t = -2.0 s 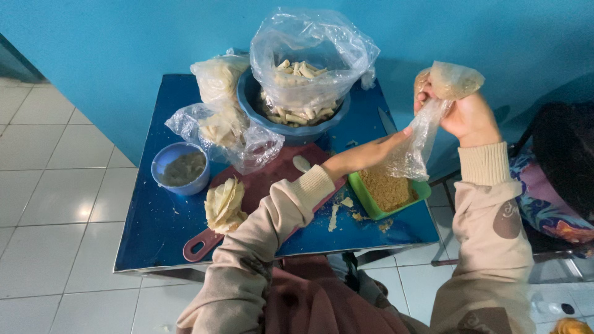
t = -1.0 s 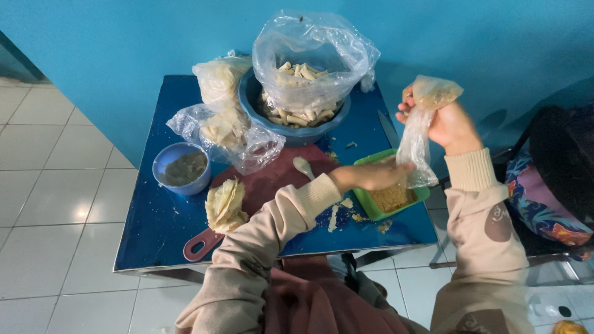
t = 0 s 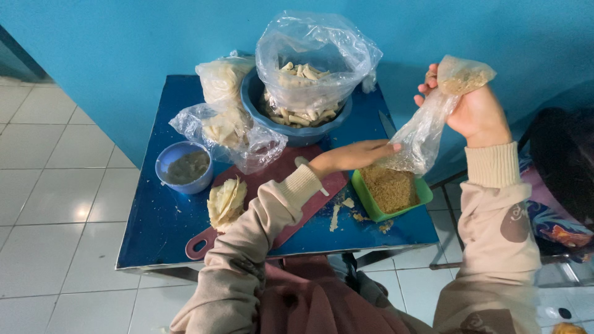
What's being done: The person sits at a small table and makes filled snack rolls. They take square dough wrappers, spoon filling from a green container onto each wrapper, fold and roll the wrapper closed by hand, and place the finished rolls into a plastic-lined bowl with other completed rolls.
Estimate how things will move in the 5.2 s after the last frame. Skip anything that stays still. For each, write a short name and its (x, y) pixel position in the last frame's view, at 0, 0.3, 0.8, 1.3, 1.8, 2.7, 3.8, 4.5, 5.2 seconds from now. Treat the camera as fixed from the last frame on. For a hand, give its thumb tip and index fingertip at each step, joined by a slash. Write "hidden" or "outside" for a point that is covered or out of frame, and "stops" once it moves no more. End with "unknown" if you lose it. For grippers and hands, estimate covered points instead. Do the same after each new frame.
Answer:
small clear plastic bag of filling: (436, 111) (442, 105) (440, 106) (443, 106) (399, 125) (382, 116) stops
green container of filling: (392, 188) (392, 188) (392, 188) (392, 188) (392, 188) (392, 188) (382, 172) stops
thick ragged stack of dough wrappers: (226, 203) (226, 203) (226, 203) (226, 203) (226, 203) (226, 203) (237, 205) stops
left hand: (398, 146)/(398, 147) (403, 142)/(401, 140) (398, 114)/(418, 135) (413, 137)/(420, 133) (391, 138)/(394, 128) (370, 125)/(370, 109) (231, 207)/(240, 186) (248, 215)/(242, 185) (244, 213)/(220, 186)
right hand: (452, 66)/(437, 73) (459, 54)/(442, 61) (460, 54)/(442, 64) (464, 54)/(443, 67) (387, 73)/(372, 89) (416, 120)/(406, 114) (378, 198)/(406, 147) (318, 208)/(308, 189) (277, 218)/(265, 198)

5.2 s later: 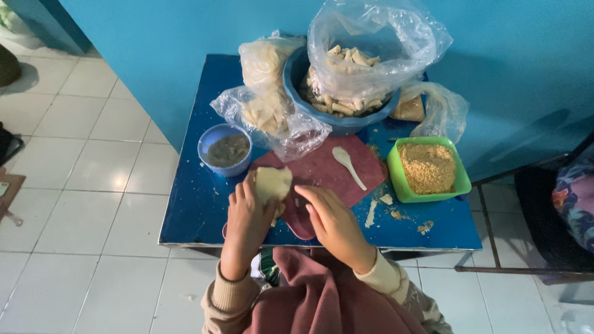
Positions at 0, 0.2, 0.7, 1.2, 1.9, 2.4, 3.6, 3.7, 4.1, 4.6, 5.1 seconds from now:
thick ragged stack of dough wrappers: (271, 190) (274, 200) (270, 207) (274, 211) (278, 211) (279, 214) (265, 217) stops
thin stack of dough wrappers: (273, 182) (278, 189) (338, 195) (312, 231) (365, 219) (378, 204) (280, 176) (279, 175) (280, 174) (277, 178) (275, 177)
single square dough wrapper: hidden hidden hidden hidden hidden hidden hidden hidden hidden (280, 169) (268, 148)
left hand: (275, 198)/(253, 170) (284, 206)/(276, 175) (284, 217)/(274, 185) (288, 219)/(279, 190) (290, 225)/(280, 193) (290, 225)/(281, 194) (267, 195)/(270, 178) (267, 193)/(269, 177) (270, 187)/(271, 182) (258, 164)/(255, 164) (258, 139)/(255, 141)
right hand: (309, 207)/(298, 187) (290, 201)/(284, 162) (342, 195)/(348, 180) (313, 231)/(315, 214) (371, 211)/(371, 203) (382, 203)/(383, 187) (301, 189)/(290, 160) (303, 189)/(290, 165) (303, 202)/(289, 182) (300, 201)/(283, 180) (311, 188)/(299, 167)

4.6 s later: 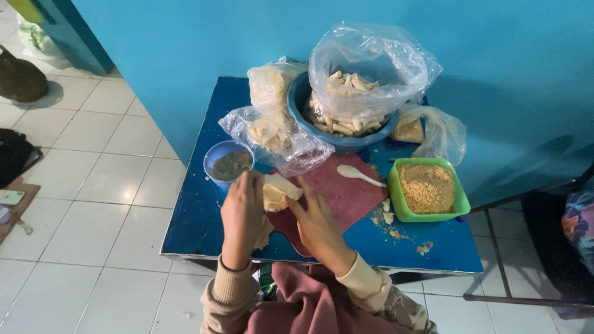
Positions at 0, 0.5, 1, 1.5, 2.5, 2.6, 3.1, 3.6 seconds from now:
single square dough wrapper: (282, 186) (271, 165) (331, 207) (332, 214) stops
white plastic spoon: (358, 174) (358, 174) (354, 172) (347, 183) (340, 205) (339, 203) (341, 193) (337, 193)
left hand: (261, 180)/(259, 180) (262, 156)/(259, 157) (325, 226)/(329, 218) (317, 234)/(327, 223) stops
right hand: (302, 218)/(286, 196) (313, 205)/(301, 184) (362, 195)/(356, 173) (353, 192)/(351, 183) (346, 221)/(337, 207) (345, 219)/(331, 204) (356, 210)/(334, 195) (348, 209)/(330, 190)

